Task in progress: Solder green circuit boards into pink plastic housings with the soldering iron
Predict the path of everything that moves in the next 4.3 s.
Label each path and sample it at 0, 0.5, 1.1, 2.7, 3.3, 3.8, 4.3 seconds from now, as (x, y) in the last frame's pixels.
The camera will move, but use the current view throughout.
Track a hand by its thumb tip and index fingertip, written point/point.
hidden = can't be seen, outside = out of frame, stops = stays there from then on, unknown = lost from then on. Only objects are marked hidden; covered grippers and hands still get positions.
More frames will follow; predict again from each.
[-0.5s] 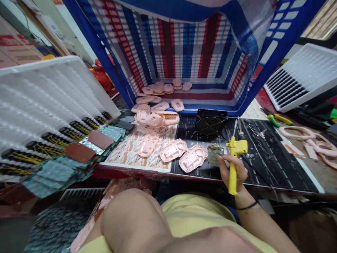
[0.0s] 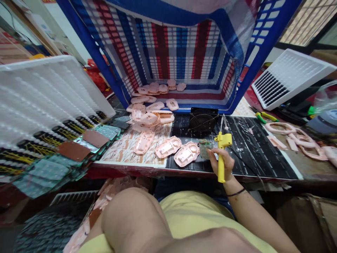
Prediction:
yellow soldering iron: (222, 144) (226, 146) (226, 158) (231, 166) (221, 168) (230, 163) (230, 168)
green circuit board: (205, 150) (209, 151) (208, 166) hidden hidden hidden hidden
right hand: (209, 151)/(212, 152) (212, 152)/(216, 154) (209, 167)/(214, 171) (229, 174)/(231, 158) (221, 174)/(224, 172) (229, 170)/(231, 166) (231, 175)/(235, 169)

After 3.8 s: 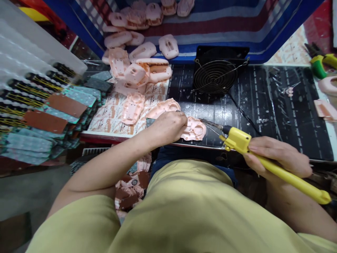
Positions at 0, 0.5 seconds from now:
right hand: (239, 152)/(244, 151) (240, 158)/(250, 156)

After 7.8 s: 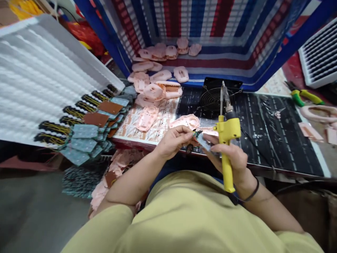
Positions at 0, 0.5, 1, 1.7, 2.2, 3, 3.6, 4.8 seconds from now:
yellow soldering iron: (226, 134) (223, 135) (246, 133) (234, 133) (221, 133) (221, 135) (226, 136) (220, 129)
green circuit board: (204, 143) (206, 146) (153, 136) hidden hidden hidden hidden (166, 140)
left hand: (196, 135)/(191, 135) (202, 133)/(196, 134) (186, 107)/(177, 110) (184, 127)/(185, 129) (184, 127)/(184, 130) (184, 127)/(184, 130) (184, 127)/(183, 129) (183, 125)/(182, 126)
right hand: (203, 154)/(209, 150) (208, 152)/(208, 148) (219, 146)/(224, 147) (234, 139)/(240, 126) (221, 141)/(225, 138) (223, 143)/(226, 140) (226, 140)/(229, 133) (223, 138)/(226, 132)

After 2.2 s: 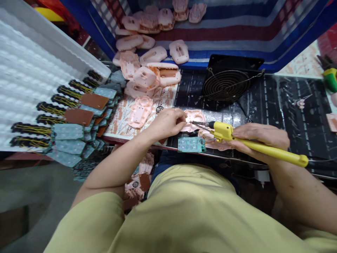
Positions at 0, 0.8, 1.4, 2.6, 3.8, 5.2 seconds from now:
yellow soldering iron: (229, 134) (228, 135) (235, 137) (227, 128) (228, 127) (334, 146)
green circuit board: (191, 145) (191, 145) (191, 145) (191, 145) (191, 145) (197, 148)
pink plastic housing: (216, 139) (216, 139) (216, 139) (216, 139) (216, 139) (228, 142)
pink plastic housing: (192, 120) (192, 120) (192, 120) (192, 120) (192, 120) (229, 127)
left hand: (183, 123)/(183, 126) (183, 122)/(183, 126) (183, 123)/(182, 125) (182, 120)/(181, 120) (182, 120)/(181, 120) (209, 138)/(214, 117)
right hand: (227, 143)/(233, 141) (230, 145)/(235, 144) (234, 142)/(240, 134) (230, 138)/(236, 134) (228, 137)/(234, 131) (286, 155)/(335, 151)

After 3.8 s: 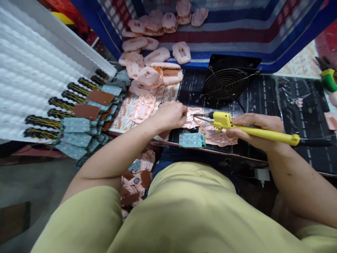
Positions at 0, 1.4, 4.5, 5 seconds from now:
yellow soldering iron: (227, 122) (325, 136) (207, 125) (206, 126)
pink plastic housing: (219, 136) (227, 136) hidden hidden
pink plastic housing: (194, 117) (221, 121) (259, 123) (259, 123)
pink plastic housing: (143, 108) (143, 108) (190, 127) (190, 127)
left hand: (183, 116)/(183, 117) (209, 133)/(214, 113) unknown
right hand: (227, 131)/(233, 125) (282, 147)/(325, 139) (196, 138)/(194, 132) (197, 138)/(192, 133)

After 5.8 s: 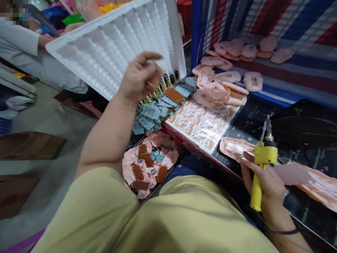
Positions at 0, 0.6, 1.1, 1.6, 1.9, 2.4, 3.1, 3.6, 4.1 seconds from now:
yellow soldering iron: (263, 159) outside outside (334, 186) (331, 179) (316, 174) (262, 149) (308, 188) (296, 205)
green circuit board: (173, 93) (272, 166) (279, 178) (277, 179) (237, 178) (231, 178) (222, 151) hidden hidden
pink plastic housing: (237, 149) (244, 147) (244, 147) (244, 147) (244, 147) (244, 147) (237, 148) stops
left hand: (162, 68)/(159, 61) (253, 134)/(246, 142) (264, 177)/(269, 172) (282, 161)/(254, 154) (282, 176)/(253, 164) (263, 173)/(249, 169) (254, 146)/(240, 144) (234, 144)/(234, 147) (234, 143)/(232, 145)
right hand: (242, 163)/(244, 160) (276, 171)/(299, 174) (285, 179)/(311, 181) (275, 185)/(299, 189) (269, 182)/(297, 184) (261, 174)/(283, 177) (249, 159)/(247, 155) (273, 194)/(285, 186) (285, 210)/(318, 209)

